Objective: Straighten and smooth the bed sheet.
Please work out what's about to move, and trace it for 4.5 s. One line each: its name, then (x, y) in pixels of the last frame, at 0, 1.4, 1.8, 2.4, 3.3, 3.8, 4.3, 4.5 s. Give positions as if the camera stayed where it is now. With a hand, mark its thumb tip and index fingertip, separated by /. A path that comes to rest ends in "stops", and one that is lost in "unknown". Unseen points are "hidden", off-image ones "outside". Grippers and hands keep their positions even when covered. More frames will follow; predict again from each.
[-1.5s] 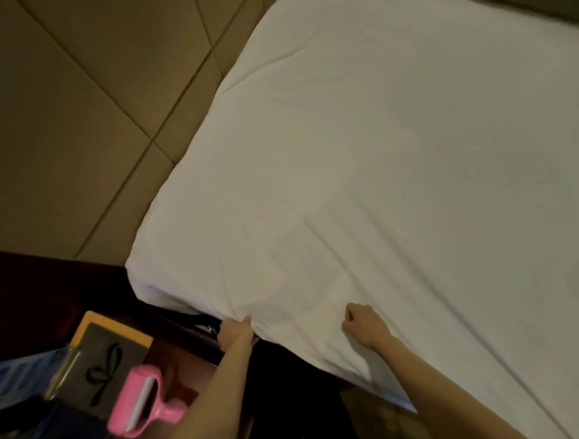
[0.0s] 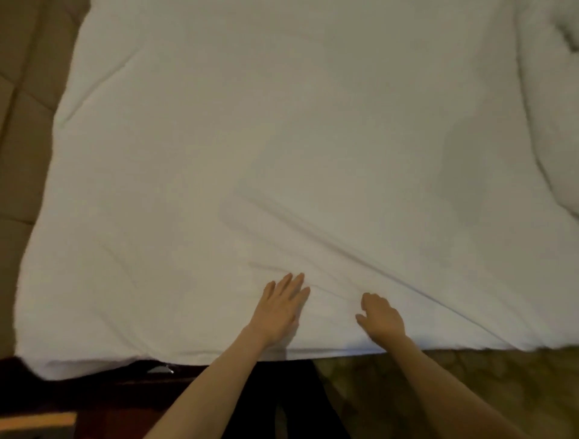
white bed sheet: (299, 163) (310, 199) (283, 206) (267, 208) (253, 205) (225, 203) (178, 203) (167, 201)
left hand: (293, 313)/(306, 284) (267, 339)/(269, 355) (249, 343)/(253, 353) (171, 343)/(179, 348) (147, 350)/(151, 365) (105, 346)/(101, 357) (80, 345)/(89, 361) (76, 348)/(90, 356)
right hand: (357, 311)/(363, 306) (357, 368)/(355, 375) (322, 358)/(327, 368) (293, 380)/(283, 360) (257, 350)/(261, 346) (192, 333)/(197, 328) (139, 336)/(147, 327) (123, 353)/(138, 332)

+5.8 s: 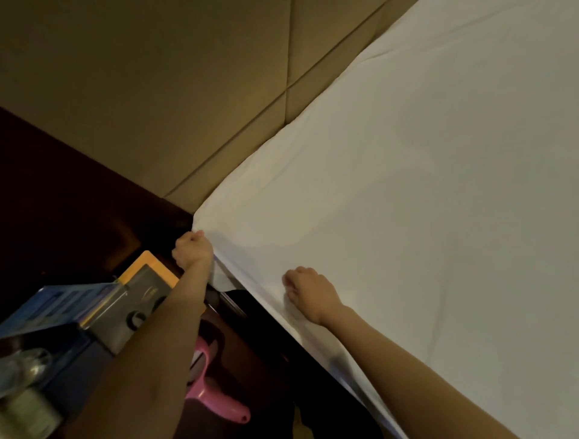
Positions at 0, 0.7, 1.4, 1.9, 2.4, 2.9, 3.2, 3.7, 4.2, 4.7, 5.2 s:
white bed sheet: (434, 208) outside stops
left hand: (195, 232)/(201, 238) (354, 246)/(355, 243) outside outside outside unknown
right hand: (292, 286)/(289, 283) (466, 342)/(460, 337) outside outside outside outside outside outside outside outside outside

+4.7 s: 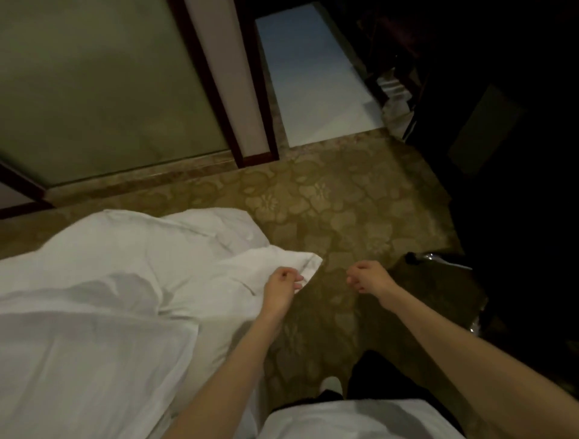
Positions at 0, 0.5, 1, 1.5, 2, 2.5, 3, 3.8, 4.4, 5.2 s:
left hand: (290, 271)/(299, 273) (249, 190)/(256, 187) (184, 156)/(187, 154) (106, 142)/(110, 143) (18, 160)/(22, 162) outside outside outside outside outside
right hand: (351, 270)/(346, 275) (303, 167)/(302, 167) (220, 129)/(221, 135) (128, 115)/(129, 118) (32, 129)/(31, 126) outside outside outside outside outside

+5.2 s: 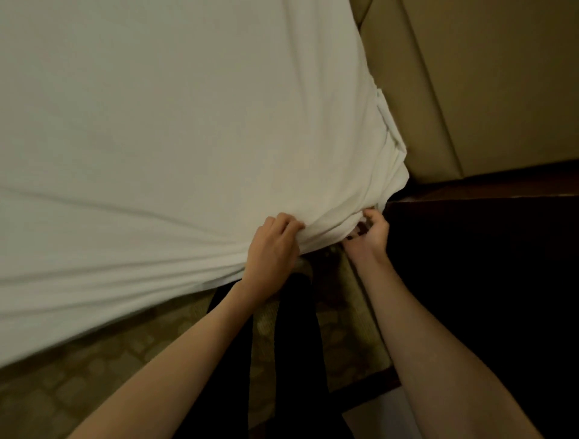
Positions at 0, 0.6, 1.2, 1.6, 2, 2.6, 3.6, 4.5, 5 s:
white bed sheet: (163, 136) (179, 97) (167, 45) (162, 37) (159, 31) (171, 48) (157, 117) (176, 122) (186, 126)
left hand: (291, 239)/(299, 229) (391, 147)/(391, 129) (377, 106)/(369, 110) (371, 101)/(366, 88) (369, 106)/(358, 104) (365, 116)/(373, 106) (318, 245)/(330, 219) (340, 236)/(329, 238) (329, 237)/(331, 239)
right hand: (360, 212)/(362, 212) (370, 211)/(369, 199) (371, 169)/(398, 143) (357, 161)/(389, 129) (370, 151)/(365, 148) (364, 146)/(389, 123) (354, 217)/(351, 217) (373, 227)/(366, 230) (376, 283)/(376, 279)

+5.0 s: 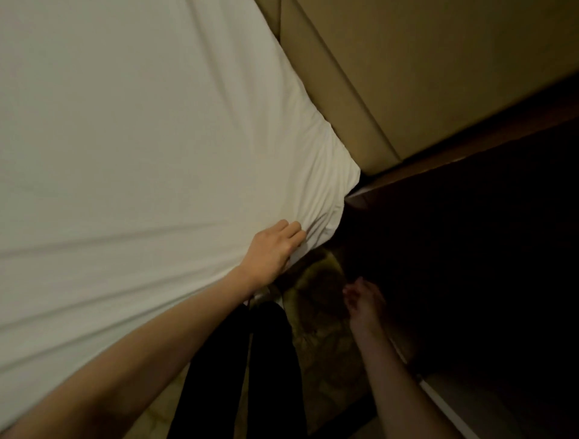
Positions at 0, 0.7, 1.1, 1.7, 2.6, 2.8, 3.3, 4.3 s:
white bed sheet: (145, 163) (134, 155) (98, 167) outside outside outside outside outside
left hand: (295, 244)/(296, 246) (288, 259)/(299, 247) (253, 293)/(267, 273) (65, 376)/(66, 376) outside outside outside outside
right hand: (356, 281)/(355, 278) (341, 225)/(334, 229) unknown

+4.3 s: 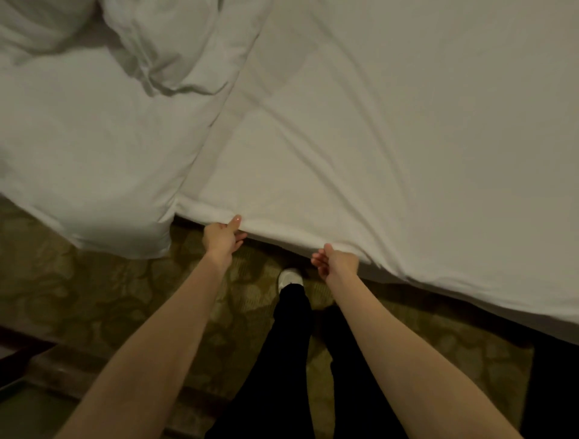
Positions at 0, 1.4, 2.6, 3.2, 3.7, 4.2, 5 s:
white bed sheet: (398, 136) (391, 143) (538, 165) (574, 174) (406, 102) stops
left hand: (237, 216)/(236, 223) (176, 209)/(188, 215) (516, 298)/(503, 300) (504, 296)/(510, 311) (489, 290)/(490, 291) (285, 286)/(302, 279) outside
right hand: (326, 248)/(318, 254) (317, 250)/(310, 256) outside outside outside (415, 275)/(399, 276) outside

